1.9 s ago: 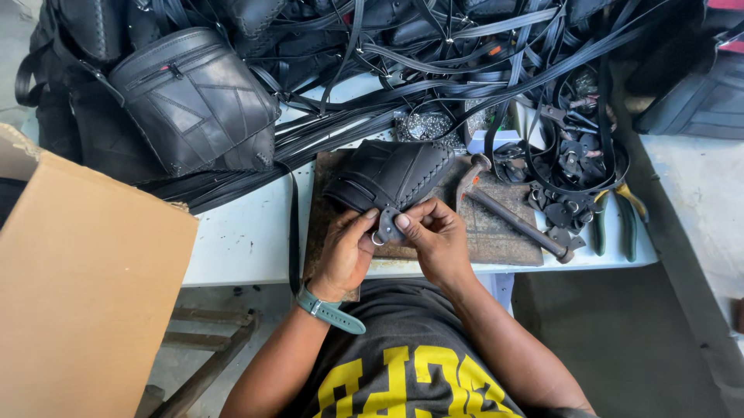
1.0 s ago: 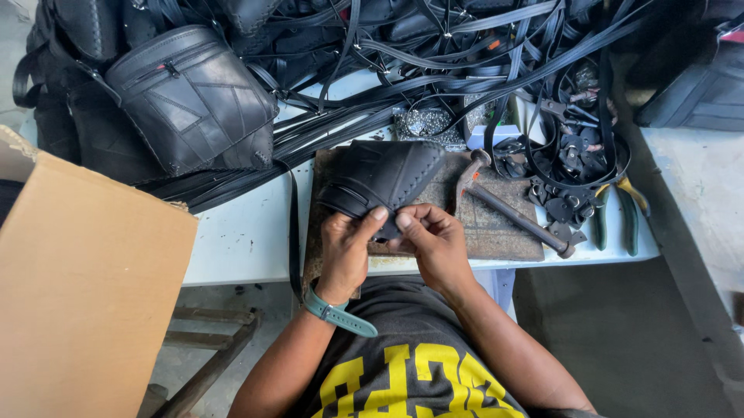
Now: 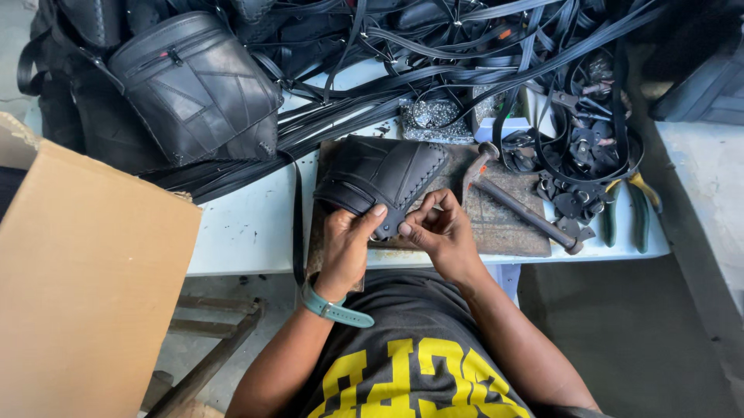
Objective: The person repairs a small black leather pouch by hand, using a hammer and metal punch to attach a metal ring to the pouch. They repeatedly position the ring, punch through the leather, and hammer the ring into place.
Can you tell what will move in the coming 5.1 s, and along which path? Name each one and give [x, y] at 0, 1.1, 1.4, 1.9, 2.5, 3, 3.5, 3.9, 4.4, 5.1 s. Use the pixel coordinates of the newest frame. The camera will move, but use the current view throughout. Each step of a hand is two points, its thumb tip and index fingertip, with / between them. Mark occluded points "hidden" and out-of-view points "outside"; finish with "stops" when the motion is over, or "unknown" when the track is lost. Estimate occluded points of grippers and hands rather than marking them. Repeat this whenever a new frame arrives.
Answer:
small black leather pouch: [381, 176] [400, 170] [404, 168] [400, 163] [374, 164] [379, 171] [388, 175] [392, 159] [386, 161] [385, 161]
black leather tab with metal ring: [389, 224] [398, 216] [392, 208] [414, 205] [367, 204] [360, 203] [382, 205] [408, 200] [441, 200] [429, 210]
left hand: [383, 207]/[390, 206] [392, 198]/[397, 190] [393, 186]/[398, 180] [402, 184]/[404, 184] [354, 184]/[357, 164] [362, 178]/[367, 170] [386, 181]/[383, 187] [405, 180]/[404, 184] [402, 208]/[386, 221] [414, 210]/[426, 212]
right hand: [406, 227]/[425, 210] [405, 221]/[416, 212] [404, 224]/[421, 212] [408, 223]/[430, 196] [486, 161]/[492, 148] [451, 115]/[449, 117] [459, 112]/[464, 102] [440, 196]/[437, 197] [460, 204]/[456, 205] [442, 214]/[435, 222]

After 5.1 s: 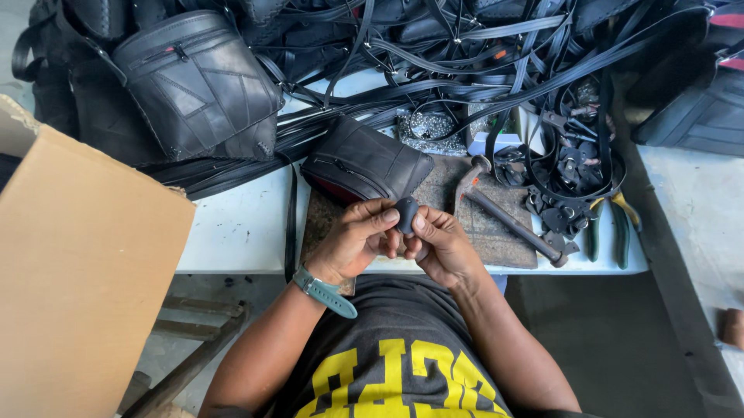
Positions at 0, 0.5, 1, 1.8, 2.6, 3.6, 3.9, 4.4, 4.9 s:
small black leather pouch: [366, 165] [366, 165] [362, 169] [372, 169] [382, 186] [372, 196] [421, 215] [399, 185] [403, 185]
black leather tab with metal ring: [406, 215] [432, 213] [367, 231] [372, 216] [384, 231] [404, 247] [397, 233] [379, 207] [378, 206]
left hand: [391, 213]/[403, 216] [396, 202]/[384, 213] [351, 200]/[360, 193] [369, 203]/[373, 192] [380, 217]/[384, 218] [409, 241]/[386, 254] [391, 217]/[400, 219] [375, 212]/[358, 203] [371, 203]/[366, 199]
right hand: [418, 219]/[412, 227] [450, 217]/[446, 224] [385, 230]/[383, 236] [418, 226]/[414, 223] [395, 232]/[415, 209] [412, 233]/[427, 219] [433, 242]/[450, 175] [403, 217]/[416, 173] [406, 216]/[417, 173]

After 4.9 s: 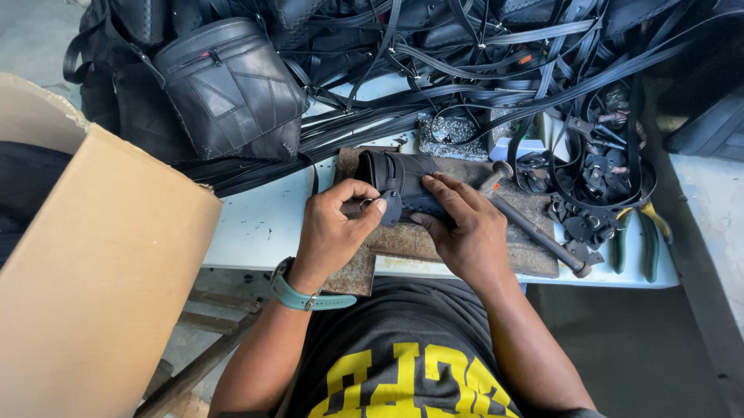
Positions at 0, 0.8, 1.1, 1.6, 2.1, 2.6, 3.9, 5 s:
small black leather pouch: [413, 188] [430, 189] [436, 188] [429, 189] [411, 163] [409, 158] [407, 142] [404, 147]
black leather tab with metal ring: [388, 208] [404, 181] [409, 173] [403, 187] [410, 194] [416, 201] [415, 192] hidden
left hand: [382, 204]/[377, 201] [397, 203]/[387, 161] [408, 194]/[398, 161] [390, 178]/[402, 173] [408, 193]/[415, 180] [418, 201]/[420, 196] [409, 182]/[414, 184] [425, 197]/[417, 200]
right hand: [416, 219]/[428, 177] [434, 202]/[450, 163] [437, 203]/[456, 164] [430, 205]/[447, 167] [421, 194]/[434, 172] [426, 200]/[429, 180] [432, 189]/[427, 180] [435, 189]/[449, 175]

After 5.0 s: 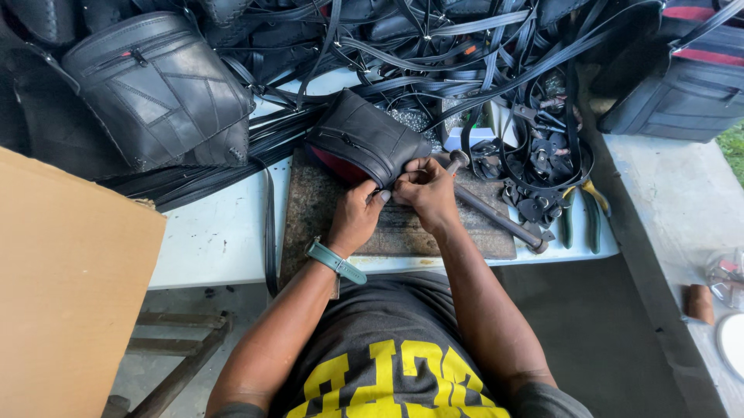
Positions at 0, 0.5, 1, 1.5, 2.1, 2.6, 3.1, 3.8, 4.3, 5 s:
black leather tab with metal ring: hidden hidden [379, 187] [396, 202] [403, 208] [397, 184] [407, 197] [413, 185] [395, 187] [404, 190]
left hand: [389, 191]/[382, 194] [381, 184]/[379, 188] [372, 170]/[369, 183] [382, 204]/[381, 188] [393, 218]/[399, 194] [383, 199]/[382, 157] [382, 202]/[383, 179] [374, 195]/[373, 172] [374, 197]/[359, 180] [377, 200]/[355, 190]
right hand: [398, 182]/[411, 167] [386, 196]/[397, 193] [402, 198]/[405, 173] [407, 211]/[408, 179] [399, 221]/[413, 213] [421, 194]/[415, 195] [429, 199]/[413, 198] [431, 193]/[422, 201] [427, 199]/[416, 205] [421, 198]/[423, 202]

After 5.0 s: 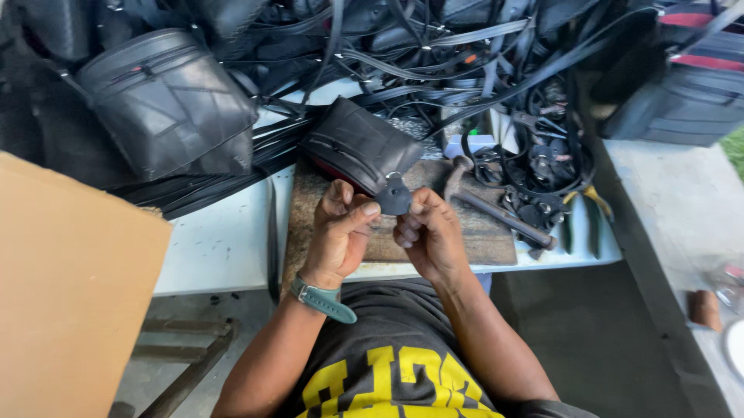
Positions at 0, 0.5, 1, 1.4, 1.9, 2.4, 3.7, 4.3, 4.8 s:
small black leather pouch: [359, 146] [359, 146] [359, 146] [362, 150] [369, 157] [356, 159] [367, 180] [361, 185] [360, 182]
black leather tab with metal ring: [394, 199] [671, 164] [667, 170] [663, 176] stops
black leather tab with metal ring: hidden hidden hidden hidden [556, 153] [431, 208] [367, 223] [356, 226] [354, 222]
left hand: [370, 208]/[348, 198] [476, 362]/[497, 366] [377, 306]/[376, 294] [383, 209]/[369, 191] [392, 211]/[382, 202] [339, 186]/[343, 173] [348, 217]/[354, 212] [348, 216]/[354, 196] [343, 211]/[351, 195]
right hand: [412, 206]/[415, 210] [693, 165]/[691, 162] [643, 180]/[643, 167] [551, 149]/[552, 140] [561, 141]/[572, 146] [437, 209]/[444, 184] [382, 220]/[390, 220] [474, 117]/[473, 117] [466, 125]/[471, 123]

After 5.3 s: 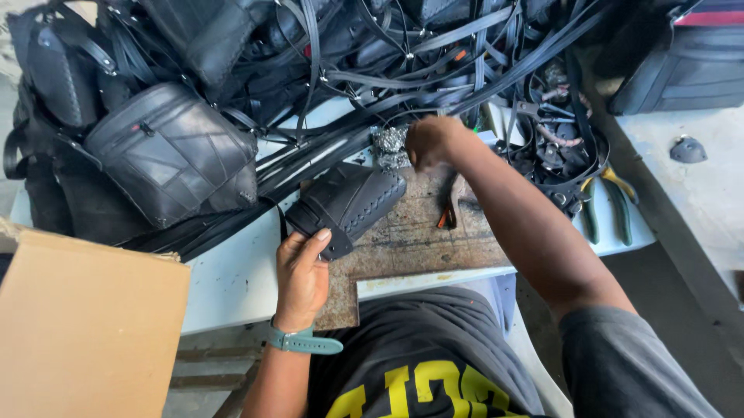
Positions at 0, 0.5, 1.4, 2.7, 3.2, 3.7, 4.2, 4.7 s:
small black leather pouch: [345, 207] [358, 196] [357, 198] [375, 222] [369, 228] [327, 214] [336, 216] [353, 200]
black leather tab with metal ring: [336, 244] [359, 232] [388, 240] [350, 234] [323, 239] [295, 235] [308, 238] [328, 224]
left hand: [323, 235]/[326, 216] [347, 221]/[351, 205] [384, 237]/[383, 234] [360, 247]/[354, 211] [336, 247]/[330, 232] [305, 240]/[298, 228] [319, 243]/[312, 223] [342, 229]/[332, 203]
right hand: [416, 170]/[411, 163] [429, 185]/[438, 188] [401, 236]/[406, 212] [378, 213]/[402, 176] [366, 235]/[384, 194] [404, 132]/[404, 135] [409, 142]/[415, 139] [415, 164]/[414, 144]

